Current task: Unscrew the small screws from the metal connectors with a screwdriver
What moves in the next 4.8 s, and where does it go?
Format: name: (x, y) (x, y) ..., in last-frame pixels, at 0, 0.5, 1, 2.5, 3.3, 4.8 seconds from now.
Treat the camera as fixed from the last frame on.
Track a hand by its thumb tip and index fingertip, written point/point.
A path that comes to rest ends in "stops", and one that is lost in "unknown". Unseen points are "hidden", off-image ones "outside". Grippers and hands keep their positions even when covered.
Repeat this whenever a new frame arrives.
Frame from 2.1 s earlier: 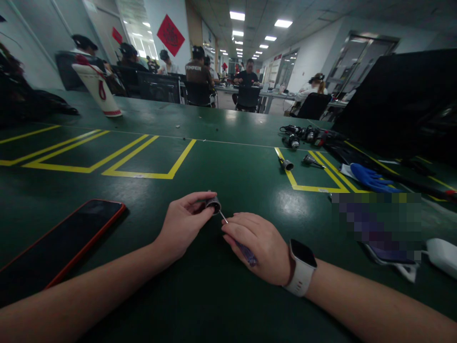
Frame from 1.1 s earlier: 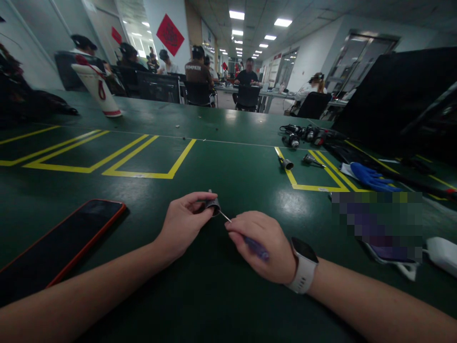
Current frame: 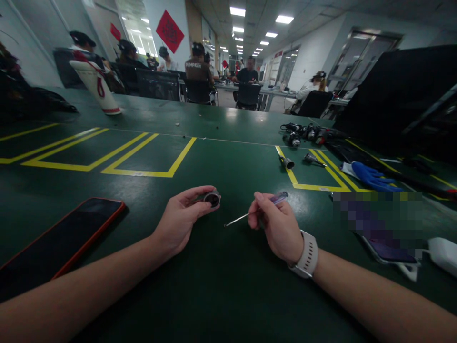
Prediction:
purple-handled screwdriver: (258, 209) (248, 222) (247, 229) (249, 221) (246, 225) (259, 222)
left hand: (214, 202)/(215, 188) (218, 206)/(218, 190) (217, 207)/(220, 193) (218, 213)/(225, 196) (218, 206)/(219, 191) (218, 214)/(222, 193)
right hand: (254, 195)/(249, 214) (238, 223)/(226, 220) (235, 231)/(224, 227) (237, 220)/(227, 224) (236, 226)/(224, 223) (248, 221)/(235, 221)

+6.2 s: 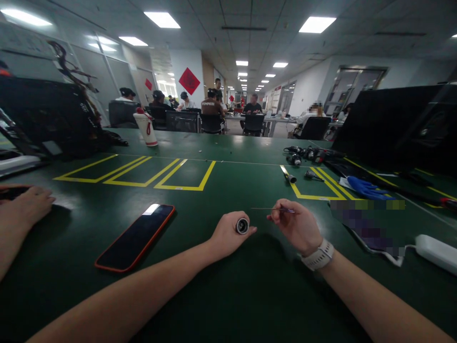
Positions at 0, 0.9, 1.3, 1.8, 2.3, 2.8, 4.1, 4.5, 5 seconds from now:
purple-handled screwdriver: (276, 209) (276, 238) (273, 228) (274, 229) (276, 230) (273, 225) (271, 226) (273, 228) (278, 226)
right hand: (281, 202)/(280, 208) (266, 228)/(268, 247) (271, 213)/(266, 229) (270, 214)/(266, 230) (270, 215)/(267, 234) (273, 210)/(270, 225) (271, 210)/(267, 225) (271, 212)/(266, 228) (275, 210)/(270, 226)

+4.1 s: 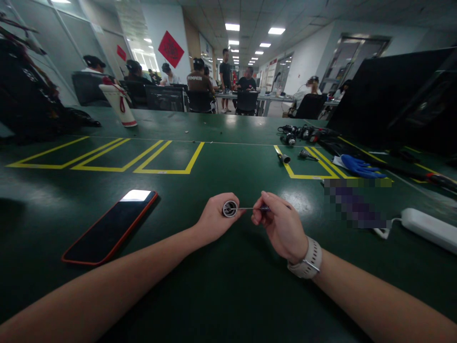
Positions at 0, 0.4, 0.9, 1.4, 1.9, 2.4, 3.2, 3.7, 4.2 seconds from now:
purple-handled screwdriver: (260, 209) (262, 211) (267, 208) (270, 210) (268, 215) stops
right hand: (261, 192)/(256, 208) (260, 194)/(254, 212) (264, 191)/(259, 210) (265, 192)/(262, 213) (258, 198)/(257, 221) (260, 196)/(258, 218) (258, 197)/(256, 220) stops

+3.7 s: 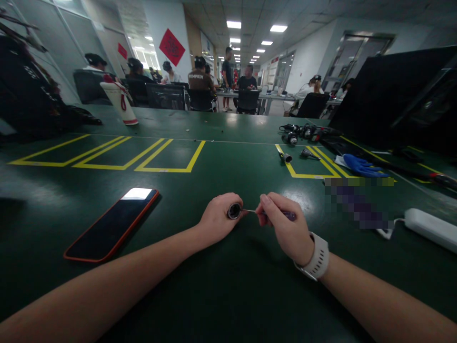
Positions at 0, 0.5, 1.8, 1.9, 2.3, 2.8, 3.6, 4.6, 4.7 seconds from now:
purple-handled screwdriver: (269, 213) (268, 213) (263, 205) (263, 206) (264, 208) (269, 206) (267, 207) stops
right hand: (260, 197)/(258, 218) (259, 196)/(256, 218) (263, 189)/(259, 205) (264, 189)/(259, 206) (260, 191)/(255, 208) (266, 189)/(260, 207) (260, 192)/(258, 212) (262, 189)/(260, 205) (264, 188)/(261, 205)

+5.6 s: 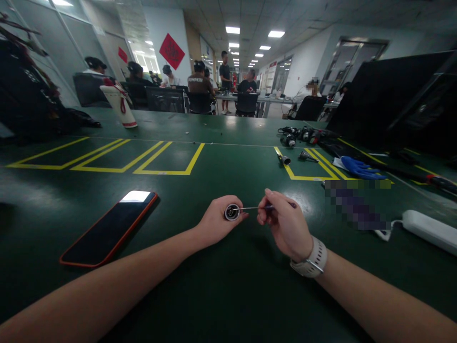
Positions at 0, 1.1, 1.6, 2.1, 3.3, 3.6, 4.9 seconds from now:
cylindrical metal connector: (232, 212) (229, 208) (228, 207) (229, 207) (223, 198) (229, 202) (218, 192)
purple-handled screwdriver: (267, 208) (270, 214) (272, 216) (280, 209) (262, 198) (267, 196) (260, 205)
left hand: (247, 216)/(241, 216) (247, 211)/(240, 210) (247, 212)/(240, 210) (247, 211)/(240, 209) (249, 226)/(245, 220) (241, 210)/(235, 200) (222, 201)/(228, 183)
right hand: (264, 190)/(261, 207) (261, 202)/(258, 220) (263, 203)/(260, 223) (275, 192)/(273, 213) (260, 194)/(257, 197) (258, 195)/(259, 192) (253, 196)/(253, 207)

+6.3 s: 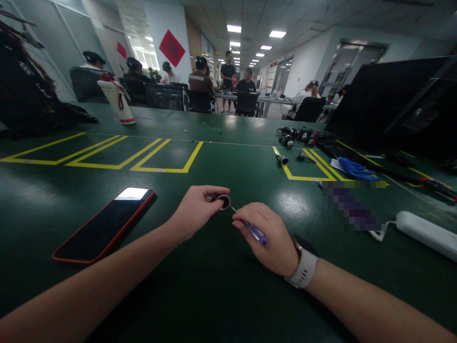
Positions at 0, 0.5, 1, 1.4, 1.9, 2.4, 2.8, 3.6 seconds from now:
purple-handled screwdriver: (246, 224) (265, 204) (259, 206) (260, 204) (254, 212) (246, 227) (249, 221) (247, 223)
right hand: (236, 225)/(232, 225) (255, 198)/(257, 214) (249, 199)/(255, 215) (258, 187)/(259, 201) (243, 212)/(239, 217) (235, 228)/(232, 230) stops

